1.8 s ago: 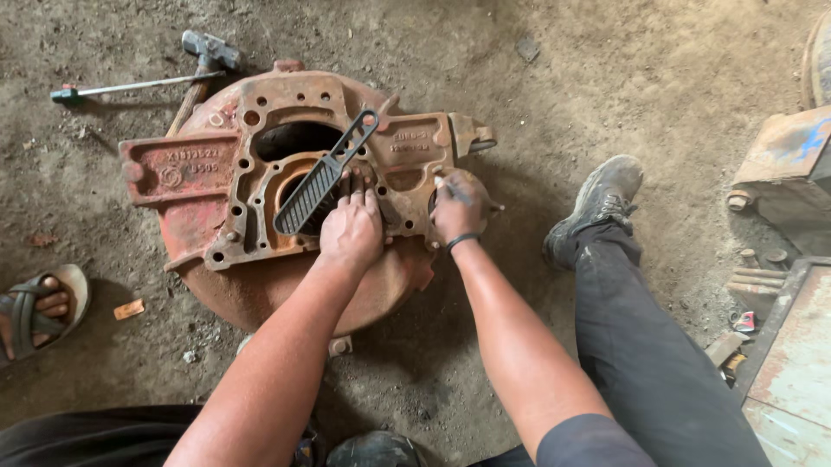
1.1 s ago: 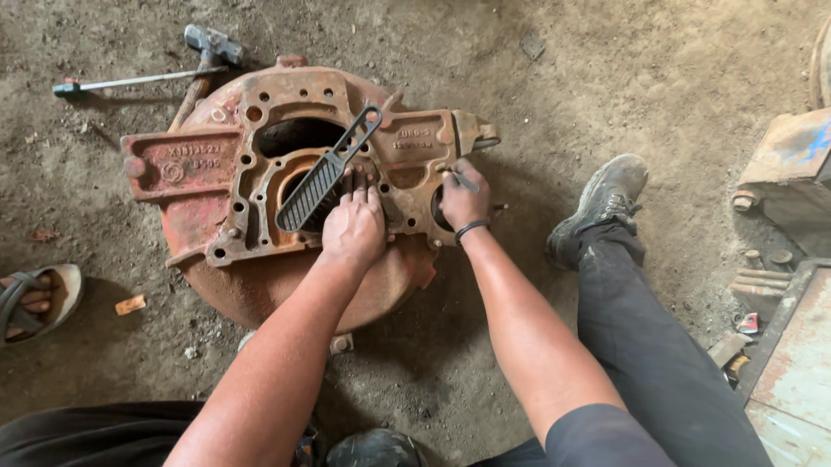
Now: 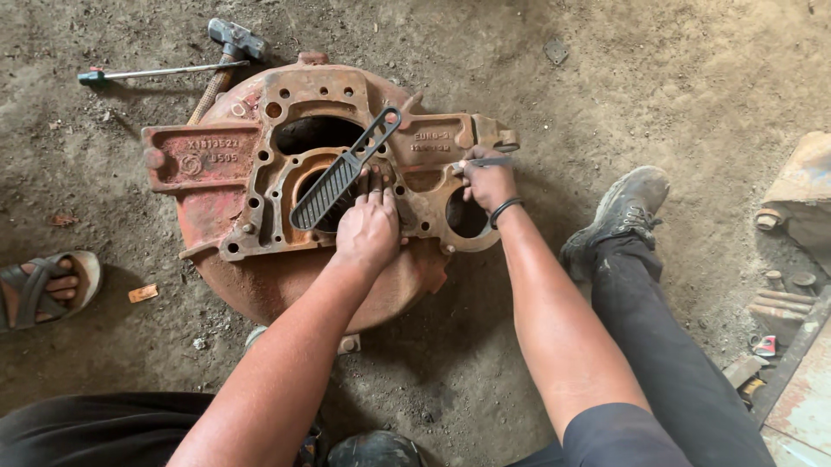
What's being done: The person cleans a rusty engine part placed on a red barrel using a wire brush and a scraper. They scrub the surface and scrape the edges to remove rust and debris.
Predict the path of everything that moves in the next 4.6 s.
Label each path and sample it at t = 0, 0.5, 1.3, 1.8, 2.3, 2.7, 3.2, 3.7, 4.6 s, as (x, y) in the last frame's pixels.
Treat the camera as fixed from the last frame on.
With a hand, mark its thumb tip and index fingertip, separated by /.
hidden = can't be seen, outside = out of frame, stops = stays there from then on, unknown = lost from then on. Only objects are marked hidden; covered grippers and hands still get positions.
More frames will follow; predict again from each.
thin metal scraper blade: (484, 162) (490, 159) (481, 175) (462, 204) (454, 226) (454, 212) (455, 208) (462, 211) (447, 219)
left hand: (402, 239)/(383, 187) (394, 228)/(384, 187) (386, 223)/(381, 188) (387, 224)/(382, 191) (390, 227)/(383, 189) (393, 227)/(384, 182) (390, 228)/(385, 189) (399, 238)/(384, 189) (398, 230)/(387, 189)
right hand: (461, 162)/(460, 167) (468, 166)/(468, 168) (468, 168)/(470, 165) (452, 188)/(457, 190) (452, 198)/(449, 198) (454, 192)/(452, 189) (446, 197)/(449, 180) (453, 199)/(456, 191) (451, 201)/(448, 183)

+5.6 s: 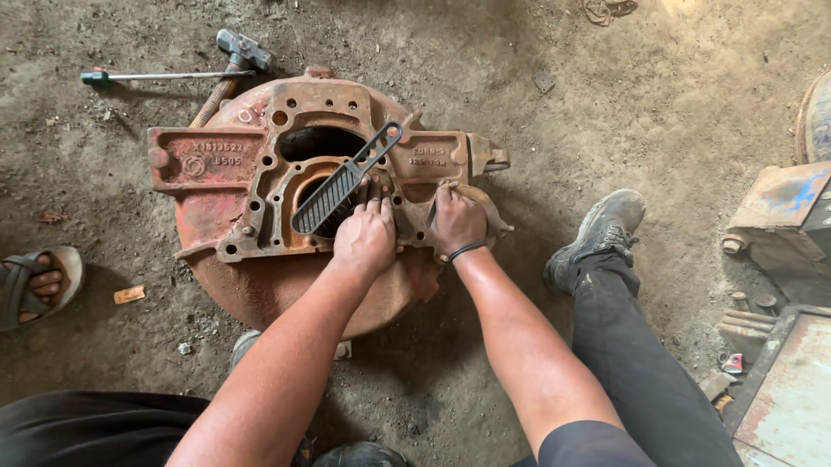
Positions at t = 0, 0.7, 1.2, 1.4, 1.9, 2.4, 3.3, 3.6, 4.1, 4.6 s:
thin metal scraper blade: (432, 211) (433, 211) (431, 208) (433, 216) (428, 202) (434, 210) (435, 186) (487, 193) (485, 198) (488, 202)
left hand: (386, 235)/(382, 199) (387, 235)/(381, 198) (395, 244)/(382, 192) (389, 224)/(382, 181) (387, 223)/(385, 192) stops
right hand: (441, 200)/(443, 191) (439, 205)/(442, 198) (435, 201)/(439, 192) (434, 205)/(437, 205) (431, 195)/(437, 194) (435, 201)/(439, 202) (434, 180)/(439, 184) (471, 189)/(468, 192) (473, 191)/(465, 191) (476, 193)/(470, 197)

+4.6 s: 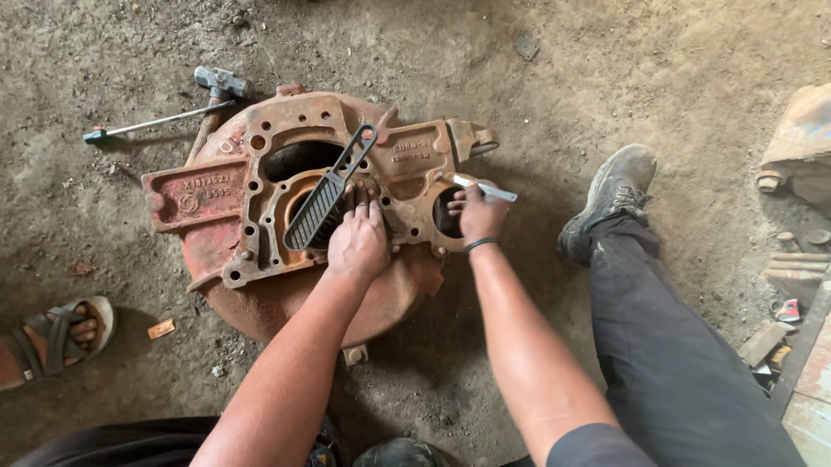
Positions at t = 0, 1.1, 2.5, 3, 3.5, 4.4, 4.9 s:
thin metal scraper blade: (484, 188) (470, 202) (475, 182) (477, 184) (493, 196) (534, 199) (529, 218)
left hand: (377, 232)/(370, 198) (384, 235)/(370, 197) (394, 241)/(371, 194) (384, 232)/(373, 194) (384, 231)/(373, 193) (393, 242)/(371, 196) (381, 231)/(371, 195)
right hand: (471, 181)/(465, 186) (447, 199)/(446, 205) (465, 179)/(458, 180) (464, 180)/(461, 180) (480, 188)/(475, 187) (512, 196)/(511, 199) (512, 210)/(508, 218)

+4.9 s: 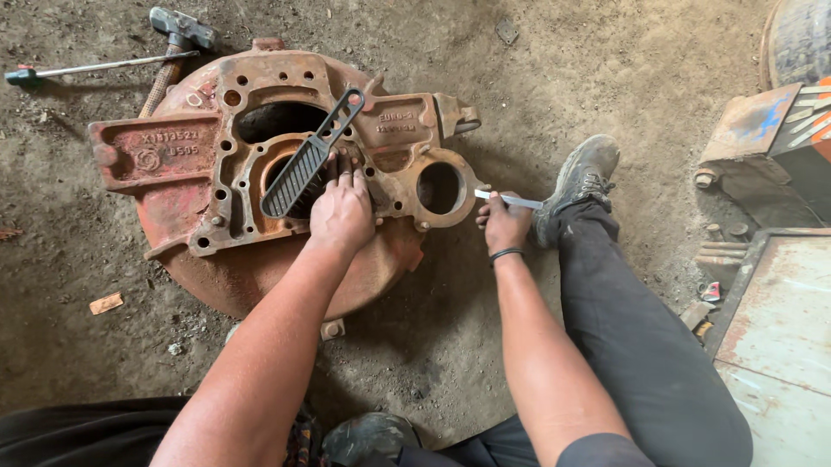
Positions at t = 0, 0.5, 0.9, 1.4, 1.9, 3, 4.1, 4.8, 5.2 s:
thin metal scraper blade: (509, 200) (497, 202) (508, 193) (504, 197) (476, 200) (497, 202) (501, 205) (484, 220) (485, 212)
left hand: (365, 206)/(355, 169) (380, 218)/(356, 165) (374, 215)/(353, 162) (378, 224)/(352, 166) (397, 234)/(355, 165) (396, 261)/(361, 176) (392, 250)/(359, 172) (394, 263)/(358, 178) (393, 264)/(356, 179)
right hand: (493, 192)/(489, 199) (483, 196)/(482, 198) (486, 190)/(484, 193) (488, 192)/(485, 192) (460, 203)/(459, 204) (478, 194)/(475, 200) (478, 199)/(476, 204) (465, 213)/(466, 217) (464, 209)/(462, 208)

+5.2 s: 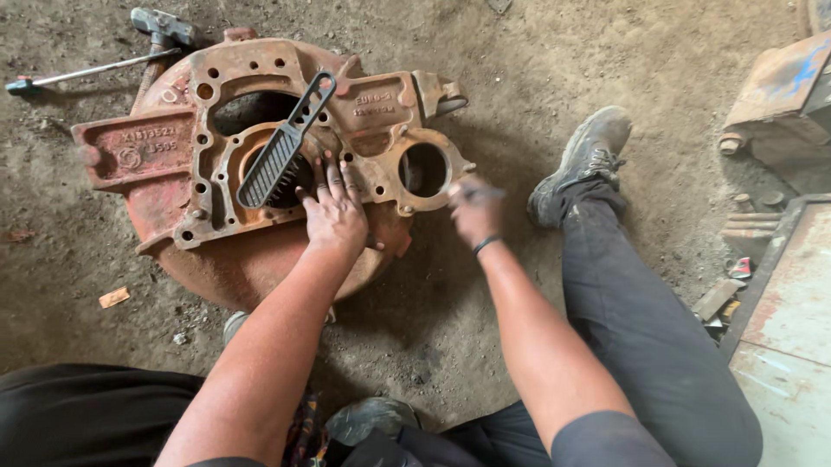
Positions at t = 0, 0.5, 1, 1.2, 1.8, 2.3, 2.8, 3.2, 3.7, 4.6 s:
thin metal scraper blade: (478, 193) (471, 208) (492, 189) (476, 206) (467, 210) (491, 185) (457, 204) (453, 208) (484, 206) (470, 204)
right hand: (456, 191)/(453, 189) (452, 202)/(450, 203) (470, 182)/(469, 189) (457, 200)/(456, 205) (448, 208)/(446, 210) (467, 180)/(466, 186) (438, 198)/(442, 199) (431, 204)/(433, 206) (463, 195)/(460, 202) (450, 195)/(451, 201)

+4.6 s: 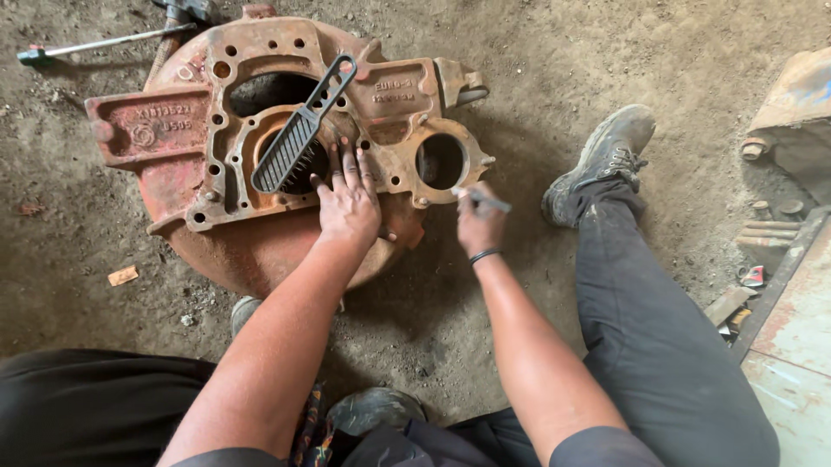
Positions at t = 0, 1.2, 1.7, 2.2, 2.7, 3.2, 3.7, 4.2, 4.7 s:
thin metal scraper blade: (483, 198) (484, 184) (476, 199) (474, 197) (483, 214) (476, 188) (464, 202) (466, 185) (465, 203)
left hand: (395, 239)/(356, 148) (397, 237)/(357, 146) (394, 238)/(358, 148) (396, 238)/(357, 149) (394, 237)/(358, 149) (396, 235)/(357, 146) (395, 232)/(358, 148) (396, 230)/(360, 150) (389, 221)/(360, 149)
right hand: (463, 189)/(464, 195) (474, 182)/(482, 183) (472, 184)/(480, 185) (479, 180)/(474, 169) (486, 198)/(478, 185) (476, 173)/(480, 172) (470, 189)/(471, 182) (476, 170)/(477, 162) (475, 192)/(475, 179)

